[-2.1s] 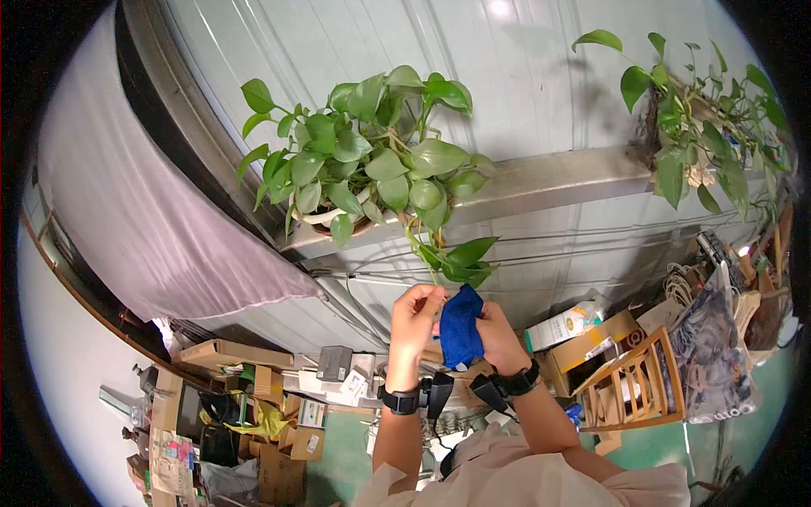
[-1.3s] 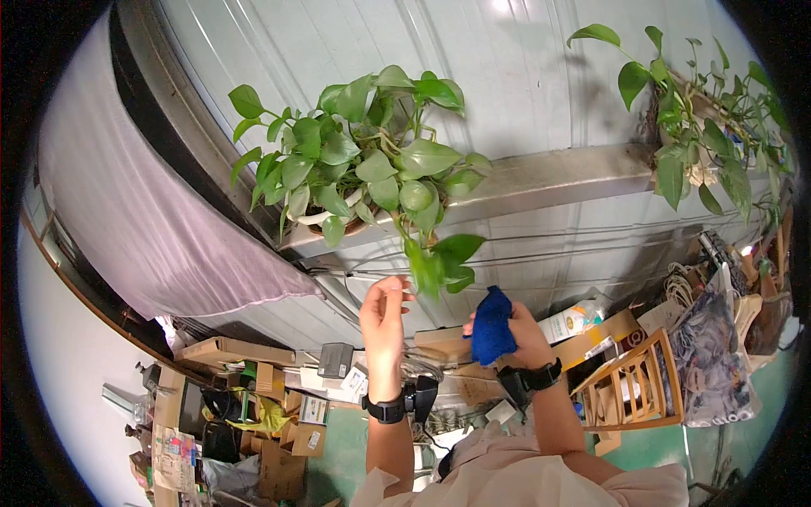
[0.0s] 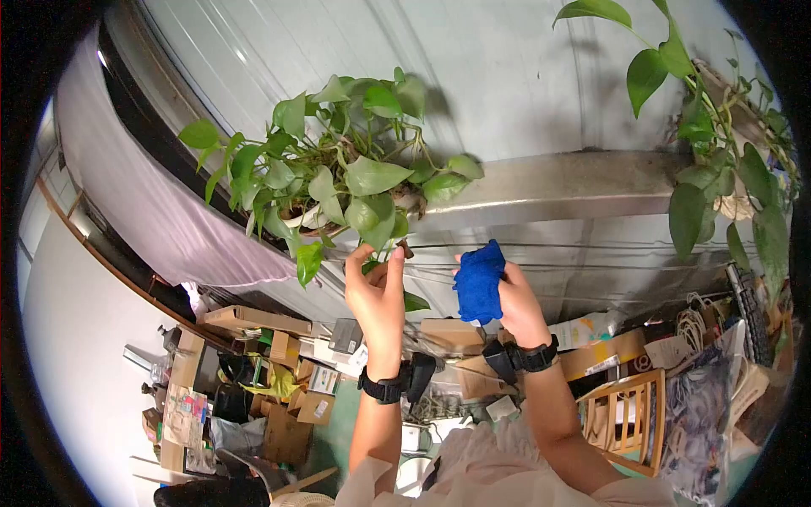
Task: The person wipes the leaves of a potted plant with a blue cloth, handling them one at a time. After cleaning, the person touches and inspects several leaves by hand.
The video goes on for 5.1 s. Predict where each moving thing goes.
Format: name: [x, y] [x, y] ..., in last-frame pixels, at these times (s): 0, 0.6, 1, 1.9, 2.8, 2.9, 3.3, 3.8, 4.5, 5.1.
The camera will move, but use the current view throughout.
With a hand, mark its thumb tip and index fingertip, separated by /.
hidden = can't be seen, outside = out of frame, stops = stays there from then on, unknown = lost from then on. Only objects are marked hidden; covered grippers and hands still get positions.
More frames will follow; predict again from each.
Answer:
blue cloth: [480, 283] [484, 301] [480, 262] [412, 247] [416, 257] [417, 255] [420, 260] [452, 271] [428, 240] [411, 256]
left hand: [394, 253]/[382, 254] [394, 245]/[397, 241] [401, 254]/[404, 254] [396, 264]/[400, 267] [374, 240]/[381, 240] [377, 237]/[382, 236] [379, 235]/[382, 228] [379, 232]/[383, 228] [378, 241]/[383, 229] [375, 230]/[380, 229]
right hand: [481, 272]/[468, 262] [493, 290]/[486, 285] [489, 283]/[482, 255] [410, 233]/[400, 238] [415, 245]/[402, 234] [416, 247]/[401, 235] [422, 258]/[406, 245] [449, 266]/[439, 253] [424, 235]/[418, 211] [402, 236]/[393, 231]

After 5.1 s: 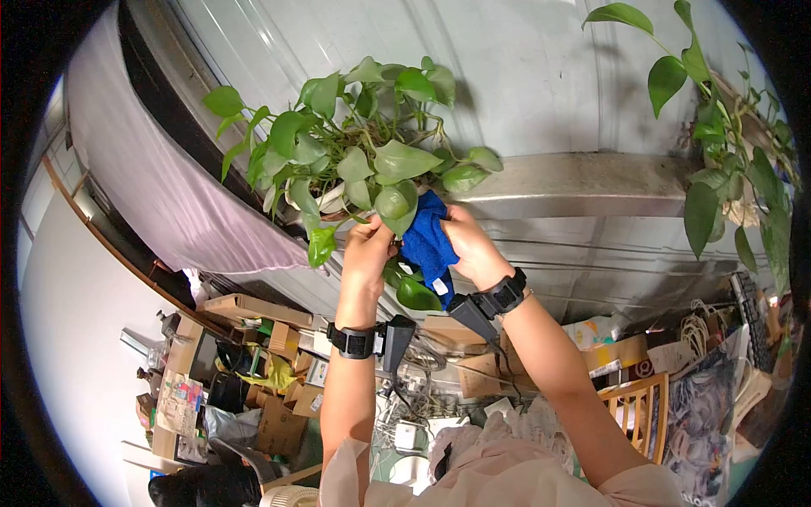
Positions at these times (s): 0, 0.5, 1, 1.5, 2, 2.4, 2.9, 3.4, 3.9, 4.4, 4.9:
blue cloth: [430, 243] [429, 240] [434, 246] [450, 269] [493, 286] [511, 324] [544, 328] [508, 311] [431, 263] [432, 249] [409, 258]
left hand: [394, 216]/[400, 215] [392, 212]/[396, 210] [394, 213]/[400, 206] [396, 217]/[400, 214] [396, 233]/[399, 228] [405, 269]/[404, 279] [405, 264]/[396, 247] [391, 245]/[392, 236] [388, 248]/[393, 244] [393, 258]/[394, 254] [390, 268]/[388, 255]
right hand: [421, 223]/[412, 217] [427, 231]/[412, 221] [428, 235]/[417, 229] [446, 250]/[436, 248] [501, 264]/[488, 258] [527, 303]/[513, 298] [550, 325]/[544, 306] [494, 329]/[505, 286] [432, 285]/[418, 247] [434, 277]/[425, 237] [402, 236]/[402, 216]

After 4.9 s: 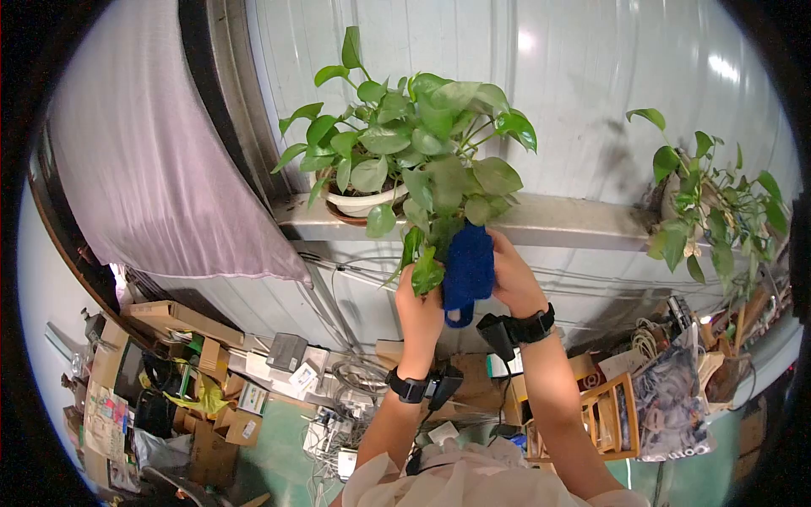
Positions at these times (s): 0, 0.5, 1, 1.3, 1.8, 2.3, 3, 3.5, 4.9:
blue cloth: [468, 270] [465, 253] [469, 254] [475, 258] [479, 257] [479, 257] [486, 276] [512, 294] [480, 262]
left hand: [434, 280]/[436, 267] [439, 286]/[441, 268] [432, 258]/[435, 251] [439, 239]/[443, 239] [452, 219]/[449, 235] [465, 209]/[443, 214] [465, 209]/[442, 210] [460, 200]/[455, 204] [460, 237]/[460, 219]
right hand: [468, 247]/[459, 230] [467, 226]/[458, 220] [474, 231]/[462, 217] [484, 225]/[474, 218] [485, 224]/[476, 220] [489, 231]/[478, 223] [493, 255]/[480, 247] [519, 269]/[510, 267] [485, 238]/[474, 228]

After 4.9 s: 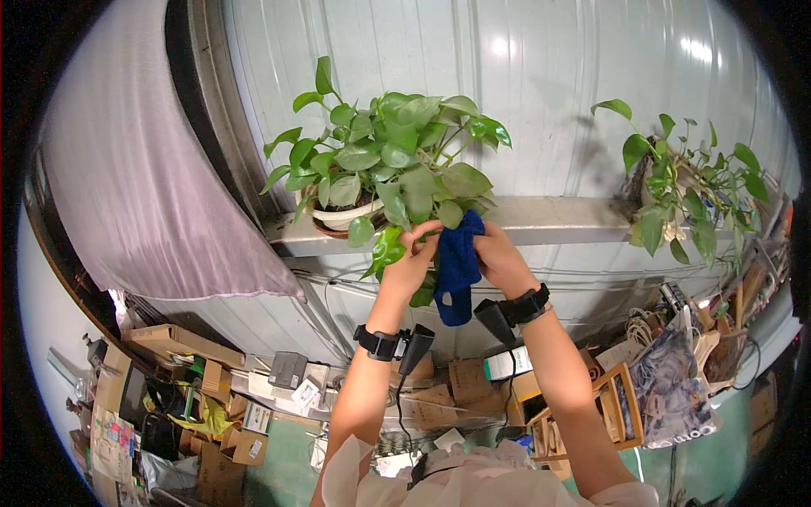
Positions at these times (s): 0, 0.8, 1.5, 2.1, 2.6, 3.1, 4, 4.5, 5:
blue cloth: [459, 264] [468, 262] [473, 255] [479, 262] [487, 262] [491, 265] [492, 274] [488, 282] [509, 289]
single green leaf: hidden hidden hidden [452, 249] [462, 250] [466, 238] hidden hidden [444, 277]
left hand: [438, 241]/[437, 225] [434, 208]/[422, 217] [451, 229]/[443, 225] [453, 232]/[452, 229] [465, 239]/[462, 235] [458, 234]/[451, 234] [472, 248]/[471, 239] [471, 256]/[464, 249] [437, 282]/[427, 276]
right hand: [462, 240]/[451, 232] [470, 248]/[458, 234] [479, 240]/[467, 223] [486, 253]/[474, 230] [496, 246]/[484, 230] [501, 243]/[492, 235] [504, 258]/[490, 242] [498, 256]/[490, 247] [525, 262]/[517, 257]

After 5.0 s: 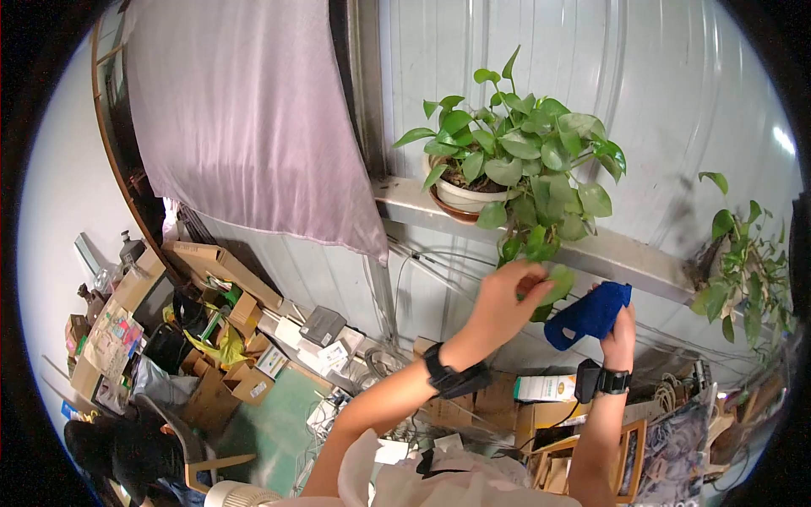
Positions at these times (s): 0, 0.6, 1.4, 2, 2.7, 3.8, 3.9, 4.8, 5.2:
blue cloth: [589, 314] [571, 371] [572, 390] [565, 394] [557, 395] [565, 399] stops
single green leaf: [556, 283] [418, 175] [409, 186] [441, 254] [455, 224] hidden hidden hidden hidden
left hand: [549, 286]/[542, 277] [406, 173]/[404, 175] [395, 182]/[393, 182] [423, 250]/[424, 248] [436, 221]/[437, 220] [427, 169]/[419, 164] [433, 168]/[424, 163] [448, 177]/[444, 169] [439, 185]/[434, 167]
right hand: [611, 293]/[604, 286] [592, 356]/[589, 347] [592, 381]/[590, 371] [584, 385]/[584, 375] [579, 383]/[574, 374] [585, 388]/[582, 379] [586, 389]/[582, 379] [580, 398]/[582, 384] [579, 390]/[578, 381]

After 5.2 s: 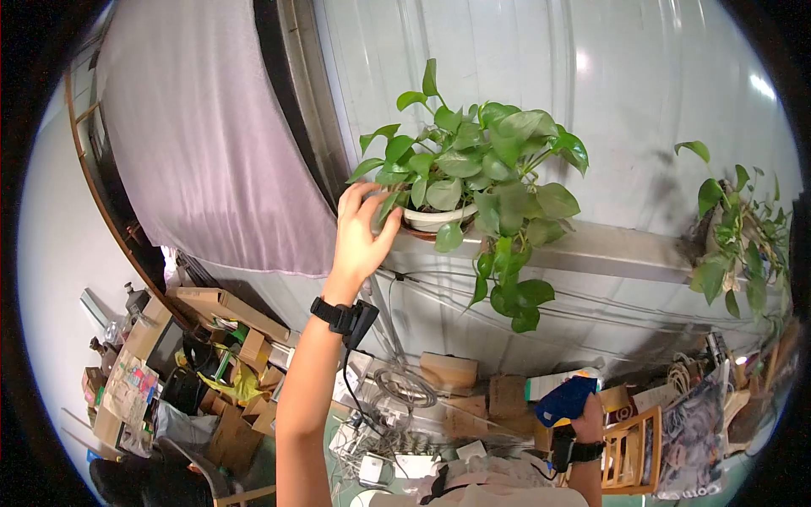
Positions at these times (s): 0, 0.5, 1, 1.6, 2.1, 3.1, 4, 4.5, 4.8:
blue cloth: [565, 399] [553, 398] [528, 420] [548, 393] [510, 393] [462, 313] [460, 266] stops
left hand: [394, 213]/[387, 197] [425, 335]/[420, 328] [483, 414]/[480, 412] [468, 426]/[468, 424] [424, 384]/[425, 380] [429, 261]/[442, 256] [436, 260]/[437, 257] [440, 274]/[440, 270] [435, 276]/[437, 273]
right hand: [579, 391]/[577, 381] [559, 389]/[551, 375] [547, 412]/[544, 388] [559, 390]/[553, 394] [506, 403]/[495, 382] [471, 307]/[467, 285] [467, 264]/[468, 243] [471, 253]/[468, 234] [474, 254]/[469, 237]

